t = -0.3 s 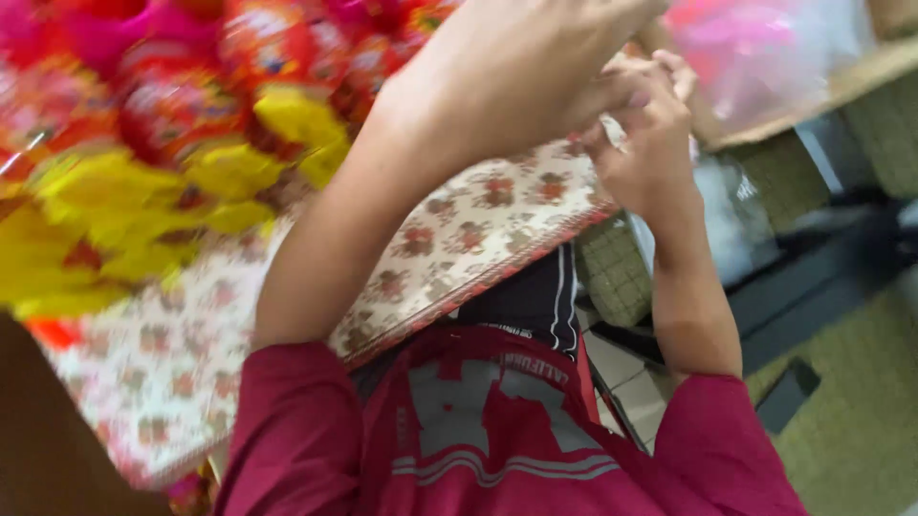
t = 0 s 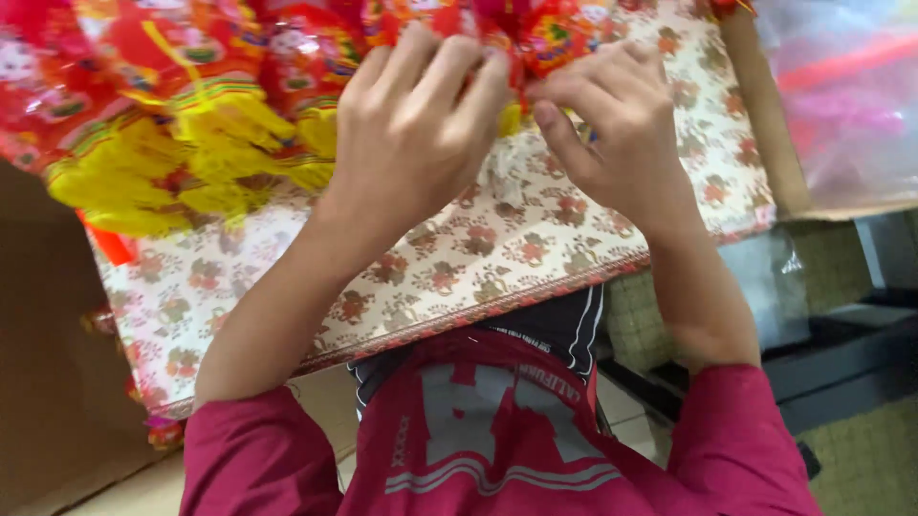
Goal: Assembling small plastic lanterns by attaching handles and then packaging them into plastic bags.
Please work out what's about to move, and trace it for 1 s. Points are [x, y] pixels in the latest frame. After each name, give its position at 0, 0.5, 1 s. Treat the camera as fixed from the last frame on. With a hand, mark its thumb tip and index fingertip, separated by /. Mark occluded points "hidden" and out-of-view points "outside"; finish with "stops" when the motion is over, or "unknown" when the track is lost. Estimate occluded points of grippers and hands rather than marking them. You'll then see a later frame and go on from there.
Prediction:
red plastic lantern with pink top and yellow tassels: [420, 20] [423, 11] outside
left hand: [516, 81]/[500, 64] [429, 178]/[428, 170] [442, 168]/[438, 128]
right hand: [537, 101]/[536, 94] [412, 72]/[410, 25] [516, 52]/outside

